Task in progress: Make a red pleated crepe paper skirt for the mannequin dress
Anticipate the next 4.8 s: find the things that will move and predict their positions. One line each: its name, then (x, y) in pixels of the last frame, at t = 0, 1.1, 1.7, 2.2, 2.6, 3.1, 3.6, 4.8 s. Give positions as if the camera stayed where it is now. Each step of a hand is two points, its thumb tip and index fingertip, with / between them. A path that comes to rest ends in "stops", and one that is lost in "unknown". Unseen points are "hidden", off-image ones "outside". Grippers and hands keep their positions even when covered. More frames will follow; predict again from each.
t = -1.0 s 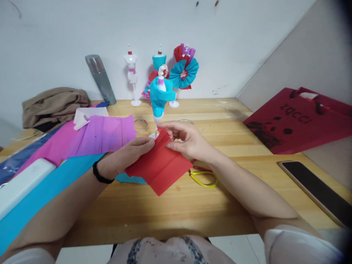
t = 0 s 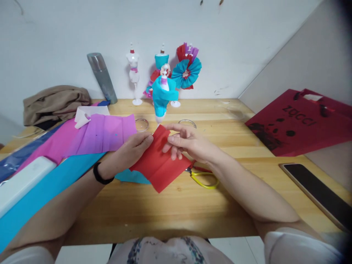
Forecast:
red crepe paper piece: (161, 161) (161, 163) (164, 145) (165, 139) (165, 138) (162, 136) stops
left hand: (157, 135)/(154, 149) (155, 149)/(158, 152) (148, 140)/(144, 128) (154, 135)/(146, 126) (154, 134)/(144, 128) (153, 133)/(144, 132) (152, 133)/(147, 130) (155, 135)/(146, 133)
right hand: (162, 139)/(158, 129) (157, 155)/(155, 145) (171, 125)/(172, 129) (175, 125)/(174, 128) (176, 124)/(173, 126) (175, 127)/(173, 125) (173, 127)/(175, 126) (173, 129)/(172, 131)

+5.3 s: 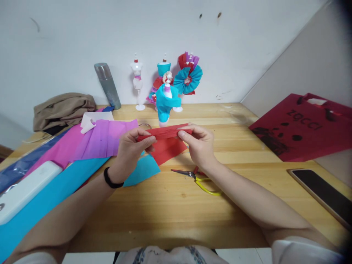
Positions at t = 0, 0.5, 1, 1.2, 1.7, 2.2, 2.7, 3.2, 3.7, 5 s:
left hand: (158, 138)/(150, 138) (155, 135)/(149, 135) (162, 143)/(155, 135) (161, 140)/(152, 138) (156, 137)/(152, 135) (155, 137)/(149, 137) (152, 134)/(149, 133) (149, 134)/(148, 126) (148, 133)/(147, 129) (150, 132)/(148, 129)
right hand: (177, 132)/(177, 134) (178, 130)/(179, 132) (177, 131)/(179, 134) (178, 132)/(179, 136) (177, 133)/(179, 132) (177, 133)/(180, 134) (177, 133)/(181, 133) (175, 133)/(175, 125) (174, 133)/(173, 128) (177, 130)/(175, 131)

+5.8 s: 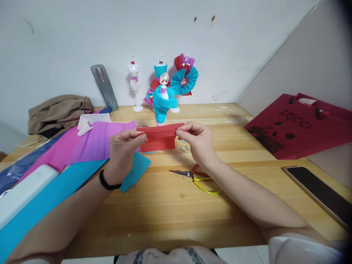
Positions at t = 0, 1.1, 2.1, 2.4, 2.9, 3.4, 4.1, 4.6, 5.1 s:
left hand: (147, 136)/(144, 135) (147, 135)/(142, 133) (144, 134)/(146, 129) (144, 134)/(148, 127) (147, 135)/(142, 127) (145, 134)/(150, 126) (138, 131)/(143, 129) (139, 133)/(144, 132) (140, 133)/(143, 133)
right hand: (175, 131)/(179, 133) (176, 132)/(180, 132) (175, 130)/(176, 124) (175, 131)/(176, 124) (176, 130)/(178, 123) (176, 130)/(176, 125) (174, 132)/(171, 128) (175, 131)/(174, 133) (173, 132)/(176, 134)

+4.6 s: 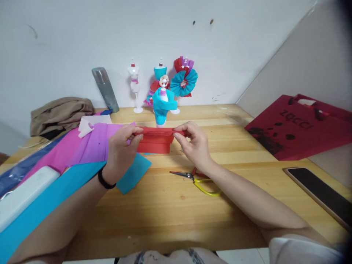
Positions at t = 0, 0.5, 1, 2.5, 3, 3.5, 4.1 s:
red crepe paper piece: (155, 140) (154, 142) (160, 143) (167, 161) (157, 160) (161, 160) (158, 159)
left hand: (139, 134)/(144, 133) (140, 135)/(143, 135) (146, 140)/(146, 138) (157, 153)/(165, 147) unknown
right hand: (175, 132)/(174, 135) (173, 134)/(176, 136) (174, 134)/(179, 133) (164, 148)/(165, 147) (163, 152)/(161, 135) (165, 147)/(162, 135) (166, 148)/(164, 134)

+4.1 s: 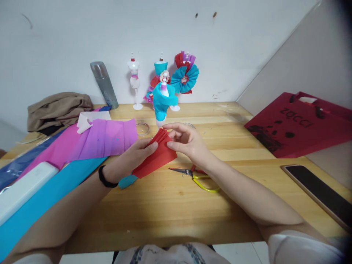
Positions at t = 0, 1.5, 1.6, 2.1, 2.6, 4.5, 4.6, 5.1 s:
left hand: (165, 142)/(168, 149) (167, 150)/(164, 154) (167, 148)/(164, 153) (165, 144)/(164, 152) (159, 137)/(154, 151) (159, 147)/(156, 149) (158, 147)/(153, 150) (159, 149)/(154, 153)
right hand: (166, 144)/(164, 130) (169, 135)/(167, 127) (167, 138)/(165, 129) (164, 142)/(162, 131) (173, 128)/(163, 135) (170, 131)/(160, 133) (170, 132)/(160, 137) (160, 143)/(161, 146)

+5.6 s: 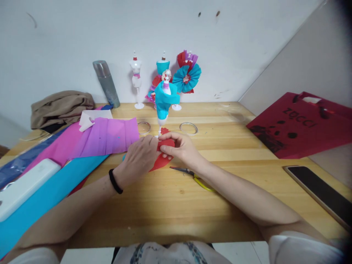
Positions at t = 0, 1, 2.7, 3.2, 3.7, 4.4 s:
red crepe paper piece: (162, 155) (159, 154) (181, 126) (177, 127) (171, 136) (171, 130)
teal crepe paper offcut: (124, 157) (124, 157) (145, 145) (155, 173) (127, 154) (111, 152)
thin teal paper strip: hidden hidden hidden (168, 166) (185, 188) (185, 188)
left hand: (158, 147)/(156, 151) (153, 135)/(154, 140) (142, 143)/(140, 144) (156, 162)/(156, 164) (127, 136)/(127, 138) (162, 137)/(144, 115)
right hand: (157, 149)/(159, 141) (163, 141)/(164, 135) (203, 111)/(208, 109) (199, 113)/(203, 112) (189, 121)/(193, 119) (186, 125)/(185, 126)

